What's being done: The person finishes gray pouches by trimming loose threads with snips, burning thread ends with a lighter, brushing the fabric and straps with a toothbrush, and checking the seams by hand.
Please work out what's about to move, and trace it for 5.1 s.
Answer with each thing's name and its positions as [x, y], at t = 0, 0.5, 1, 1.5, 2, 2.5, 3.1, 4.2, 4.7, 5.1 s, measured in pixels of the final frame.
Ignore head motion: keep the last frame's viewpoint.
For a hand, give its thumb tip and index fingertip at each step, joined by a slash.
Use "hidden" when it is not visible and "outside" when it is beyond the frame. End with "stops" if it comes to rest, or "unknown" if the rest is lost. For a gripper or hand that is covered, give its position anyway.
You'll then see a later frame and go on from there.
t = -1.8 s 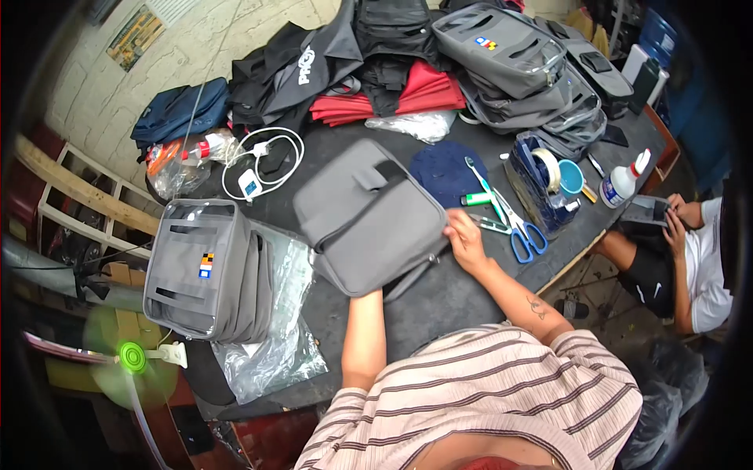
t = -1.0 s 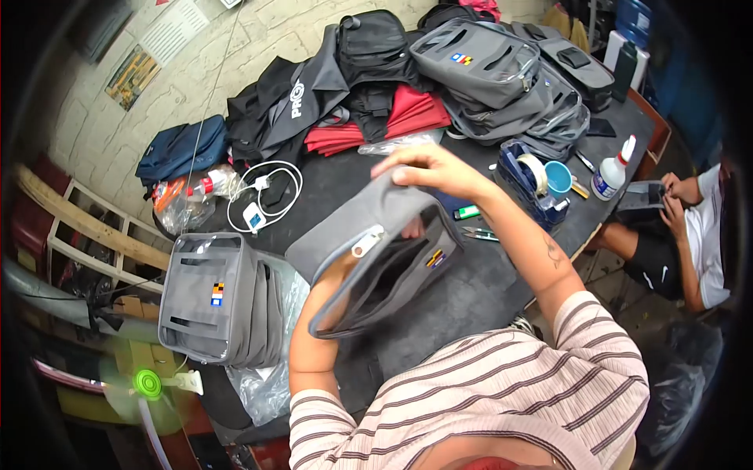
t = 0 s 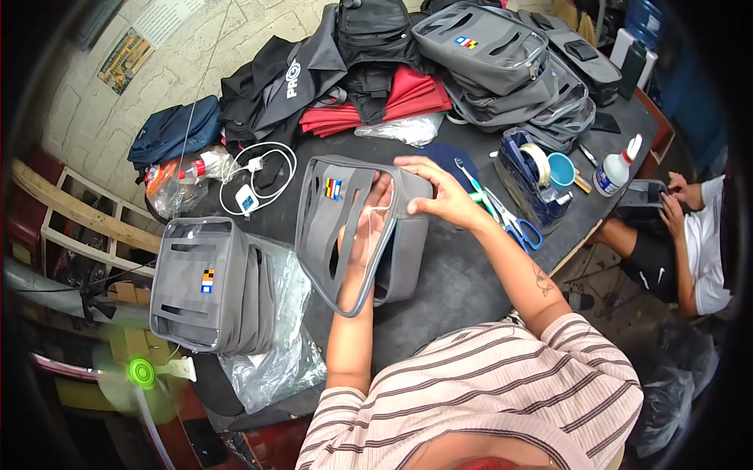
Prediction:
gray pouch with clear front and strap: [362, 233] [317, 198] [373, 206] [380, 218] [382, 222] [381, 223] [361, 194] [376, 212] [378, 199] [371, 195]
small green thread snips: [480, 224] [480, 224] [471, 210] [461, 194] [440, 203] [438, 206] [476, 227] stops
left hand: [365, 219]/[372, 174] [358, 214]/[373, 202] [381, 196]/[399, 197] [386, 234]/[402, 219] [390, 238]/[408, 224] [391, 240]/[406, 237] [358, 253]/[359, 222] [398, 258]/[410, 244] [414, 237]/[417, 228] [354, 249]/[358, 198]
right hand: [406, 209]/[399, 168] [398, 272]/[386, 229] [470, 219]/[464, 211] [463, 192]/[463, 183] [447, 199]/[449, 199] [452, 203]/[454, 198] [466, 210]/[477, 163] [452, 210]/[440, 194] [432, 192]/[426, 168] [428, 171]/[424, 149]

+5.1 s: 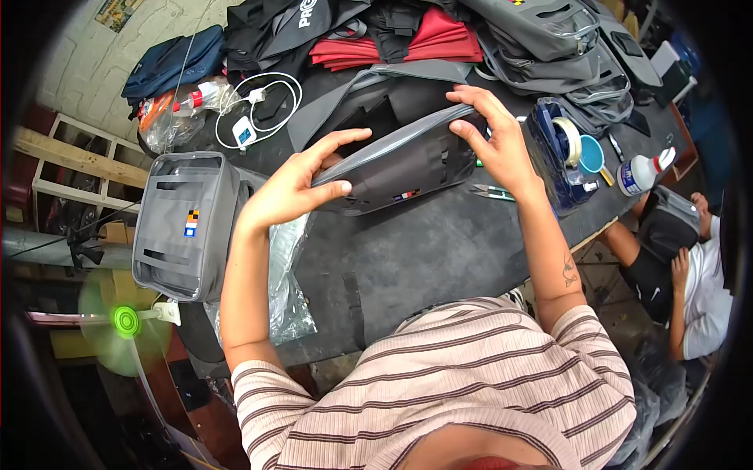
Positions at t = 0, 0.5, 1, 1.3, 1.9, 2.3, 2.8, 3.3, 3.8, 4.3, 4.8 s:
gray pouch with clear front and strap: [386, 139] [395, 134] [386, 136] [389, 138] [390, 137] [387, 139] [396, 145] [396, 146] [359, 120] stops
left hand: [357, 201]/[369, 141] [412, 163]/[442, 125] [439, 142]/[488, 116] [444, 144]/[493, 120] [492, 116]/[481, 106] [474, 90]/[459, 88] [285, 181]/[287, 187] [329, 207]/[329, 221] [313, 157]/[263, 124] [315, 130]/[301, 111] [313, 76]/[319, 62]
right hand: [456, 122]/[456, 96] [487, 149]/[478, 143] [485, 160]/[483, 170] [506, 117]/[504, 127] [495, 94]/[497, 101] [489, 114]/[489, 98] [497, 124]/[497, 112] [490, 124]/[495, 110] [437, 96]/[433, 69] [379, 98]/[383, 79] [448, 106]/[457, 89]

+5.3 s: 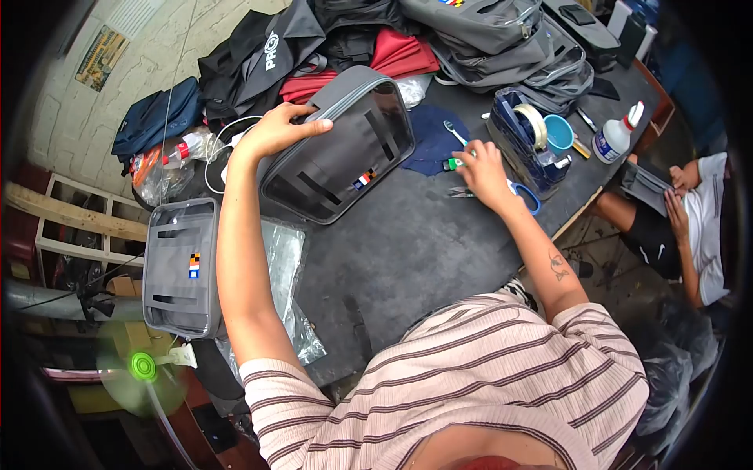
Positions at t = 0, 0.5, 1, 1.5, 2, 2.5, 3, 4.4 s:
green lighter: [453, 163] [415, 172] [383, 183] [383, 188] [351, 212] [401, 175] [431, 172] [474, 184]
left hand: [334, 127]/[317, 116] [301, 141]/[299, 142] outside [340, 451]/[347, 440] [252, 245]/[253, 239] [288, 118]/[287, 109] [300, 131]/[323, 110] [323, 153]/[349, 141]
right hand: [461, 169]/[458, 158] [400, 174]/[414, 164] [377, 188]/[385, 175] [375, 190]/[384, 179] [347, 216]/[354, 202] [391, 174]/[404, 165] [419, 174]/[433, 166] [365, 187]/[367, 180]

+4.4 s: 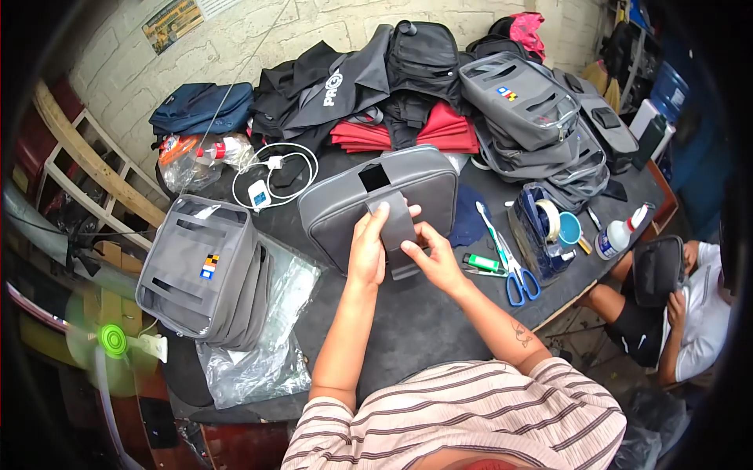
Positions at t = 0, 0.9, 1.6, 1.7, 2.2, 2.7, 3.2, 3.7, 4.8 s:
gray pouch with clear front and strap: [379, 209] [370, 212] [378, 208] [397, 204] [400, 201] [411, 207] [410, 238] [411, 245] [401, 233]
left hand: [380, 205]/[403, 201] [375, 209]/[394, 210] [396, 210]/[410, 208] [419, 209]/[430, 205] [421, 210]/[433, 208] [389, 167]/[409, 167] [390, 220]/[431, 223] [392, 235]/[435, 237] [373, 179]/[396, 178]
right hand: [403, 244]/[406, 239] [406, 205]/[406, 198] [446, 243]/[447, 255] [456, 224]/[455, 233] [439, 198]/[439, 204] [442, 280]/[446, 259] [440, 254]/[447, 234] [423, 235]/[424, 232] [427, 271]/[430, 260]

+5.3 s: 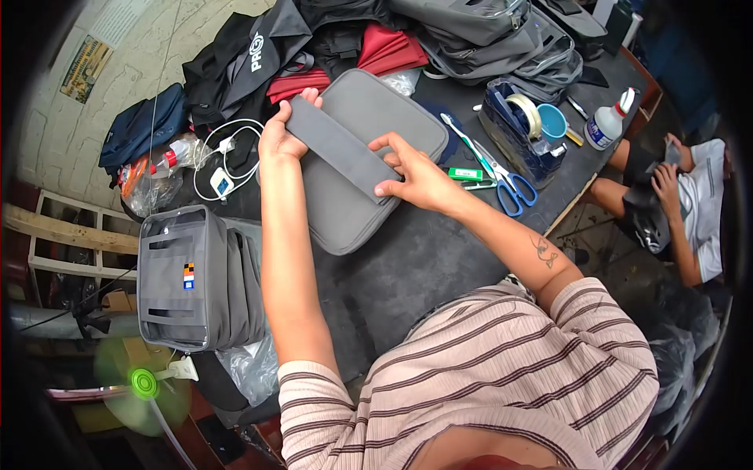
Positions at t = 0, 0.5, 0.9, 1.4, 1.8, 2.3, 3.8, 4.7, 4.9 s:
gray pouch with clear front and strap: [365, 159] [362, 172] [361, 171] [359, 174] [355, 177] [354, 175] [359, 178] stops
white and teal toothbrush: [469, 142] [469, 142] [463, 135] [417, 154] [401, 178] [404, 179] [415, 140] [408, 170] [415, 157]
left hand: [278, 99]/[302, 91] [324, 157]/[340, 157] [356, 184]/[328, 169] [363, 187]/[372, 182] [363, 188]/[374, 184] [365, 186]/[376, 184] [402, 186]/[357, 164] [386, 179]/[362, 169] [385, 181]/[361, 168]
right hand: [378, 191]/[374, 149] [470, 155]/[476, 143] [469, 149]/[477, 143] [421, 142]/[430, 135] [399, 174]/[411, 158] [404, 171]/[416, 157] [433, 153]/[426, 149] [404, 173]/[420, 148] [409, 162]/[426, 142]

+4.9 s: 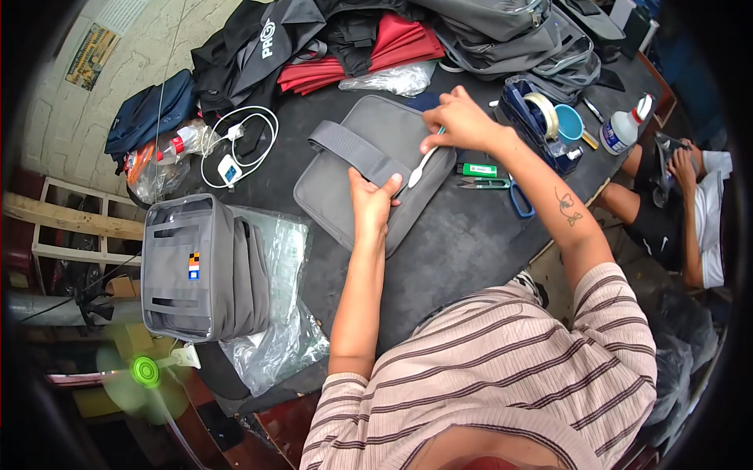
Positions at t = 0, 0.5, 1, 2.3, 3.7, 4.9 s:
gray pouch with clear front and strap: [373, 174] [372, 172] [379, 173] [333, 155] [161, 265] [139, 266]
white and teal toothbrush: [429, 152] [439, 142] [481, 152] [478, 158] stops
gray pouch with clear front and flag logo: [482, 7] [482, 7] [482, 7] [482, 7] [482, 7] outside
left hand: [398, 175]/[373, 161] [398, 178]/[374, 160] [292, 130]/[318, 130] [285, 127]/[293, 123] [117, 254]/[100, 249] [154, 257]/[124, 250]
right hand: [424, 157]/[442, 136] [438, 142]/[455, 121] [502, 170]/[496, 147] [461, 157]/[460, 148] [449, 194]/[447, 191] outside

